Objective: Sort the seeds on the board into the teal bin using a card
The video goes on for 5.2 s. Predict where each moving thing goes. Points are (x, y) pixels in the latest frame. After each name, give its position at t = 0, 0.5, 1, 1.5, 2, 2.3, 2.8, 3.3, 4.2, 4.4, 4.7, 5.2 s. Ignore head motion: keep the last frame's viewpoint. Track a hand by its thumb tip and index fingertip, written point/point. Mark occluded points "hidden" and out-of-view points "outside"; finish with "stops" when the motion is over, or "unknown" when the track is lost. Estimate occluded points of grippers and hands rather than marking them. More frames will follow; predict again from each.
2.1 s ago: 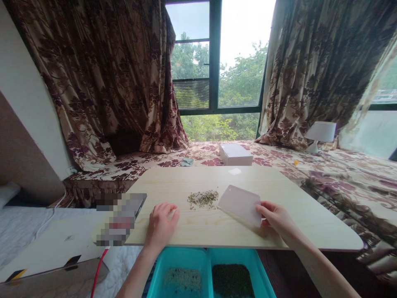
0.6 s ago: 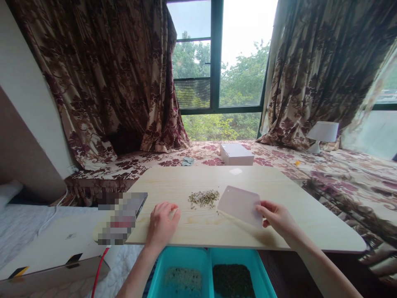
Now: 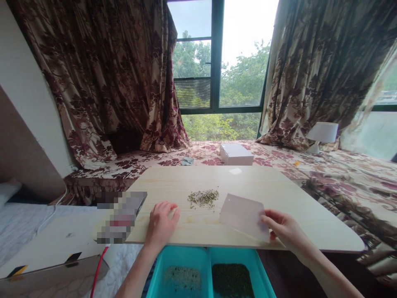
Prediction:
translucent white plastic card: (244, 217) (237, 204) (232, 202) (194, 212) (208, 220) (218, 210) (225, 244) (237, 200) (232, 203) stops
left hand: (177, 209)/(177, 209) (177, 209)/(177, 209) (177, 207)/(178, 208) (170, 201)/(171, 203) (171, 202)/(171, 204) stops
right hand: (262, 214)/(259, 218) (252, 204)/(250, 206) (246, 200)/(247, 204) (213, 202)/(209, 203) (227, 210)/(225, 211) (233, 205)/(232, 208) (240, 230)/(240, 233) (254, 201)/(250, 202) (248, 203)/(244, 205) stops

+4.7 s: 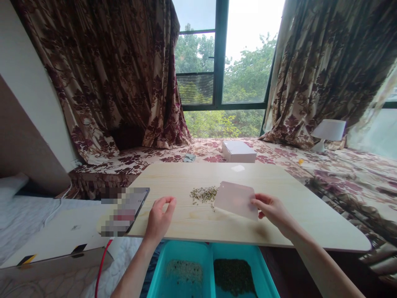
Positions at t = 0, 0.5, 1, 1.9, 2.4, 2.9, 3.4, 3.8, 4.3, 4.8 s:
translucent white plastic card: (236, 199) (236, 199) (237, 202) (234, 206) (237, 203) (236, 203) (231, 205) (234, 198) (229, 199) (226, 199)
right hand: (252, 200)/(248, 203) (251, 199)/(247, 200) (251, 201)/(247, 202) (249, 203)/(245, 205) (254, 201)/(249, 202) (252, 202)/(249, 203) (248, 204)/(245, 207) (249, 199)/(246, 200) (245, 200)/(242, 201) (242, 199)/(239, 201)

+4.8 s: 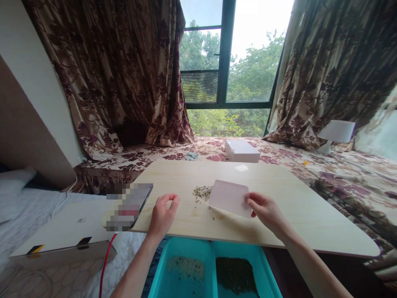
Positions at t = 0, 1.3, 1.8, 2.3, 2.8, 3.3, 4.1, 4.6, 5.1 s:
translucent white plastic card: (230, 198) (187, 210) (205, 226) (233, 253) (251, 199) (251, 202) (238, 216) (238, 197) (235, 193)
left hand: (178, 197)/(178, 197) (155, 190)/(166, 191) (158, 191)/(167, 192) (173, 194)/(175, 195) (184, 203)/(184, 202) (184, 202)/(184, 203) stops
right hand: (247, 199)/(243, 200) (205, 198)/(204, 197) (226, 211)/(223, 212) (258, 239)/(254, 239) (269, 200)/(266, 200) (264, 205)/(261, 205) (253, 220)/(251, 219) (251, 199)/(249, 199) (248, 195)/(247, 197)

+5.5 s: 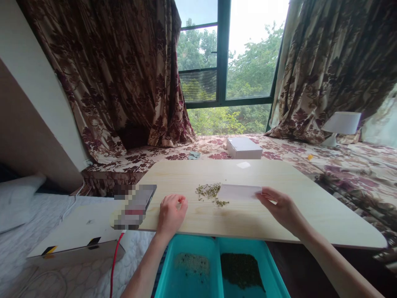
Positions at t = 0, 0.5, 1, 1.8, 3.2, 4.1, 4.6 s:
translucent white plastic card: (239, 193) (249, 197) (247, 203) (252, 202) (245, 197) (248, 202) (244, 205)
right hand: (257, 195)/(256, 197) (266, 199)/(264, 200) (266, 205)/(265, 204) (271, 205)/(269, 205) (262, 199)/(261, 200) (268, 206)/(266, 203) (263, 207)/(262, 206)

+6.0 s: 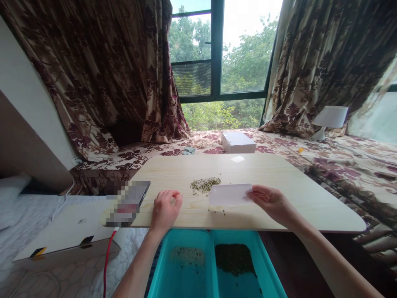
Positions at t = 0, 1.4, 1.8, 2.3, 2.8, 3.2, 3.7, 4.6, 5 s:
translucent white plastic card: (230, 195) (203, 225) (218, 200) (236, 215) (247, 189) (243, 192) (250, 191) (246, 194) (246, 193)
left hand: (179, 195)/(180, 196) (163, 189)/(167, 190) (164, 189)/(168, 190) (167, 189)/(170, 192) (185, 199)/(184, 197) stops
right hand: (247, 195)/(245, 194) (215, 202)/(214, 202) (238, 196)/(234, 195) (254, 210)/(251, 211) (264, 192)/(261, 191) (262, 193)/(257, 193) (267, 193)/(262, 191) (263, 195)/(257, 192) (264, 194)/(257, 192)

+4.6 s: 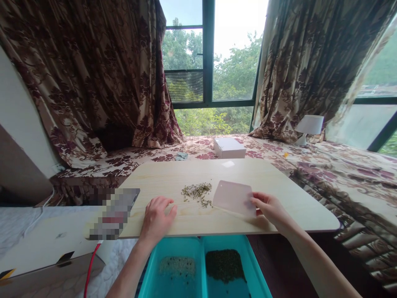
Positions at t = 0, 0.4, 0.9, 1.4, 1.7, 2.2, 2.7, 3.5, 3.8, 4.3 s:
translucent white plastic card: (234, 199) (234, 197) (232, 195) (231, 195) (232, 197) (228, 196) (227, 196) (223, 198) (229, 212) (232, 200)
right hand: (249, 198)/(245, 196) (250, 198)/(244, 196) (248, 195)/(242, 194) (246, 194)/(241, 194) (246, 196)/(241, 196) (243, 195)/(238, 194) (243, 194)/(239, 195) (237, 193)/(234, 194) (244, 203)/(240, 204) (246, 197)/(243, 197)

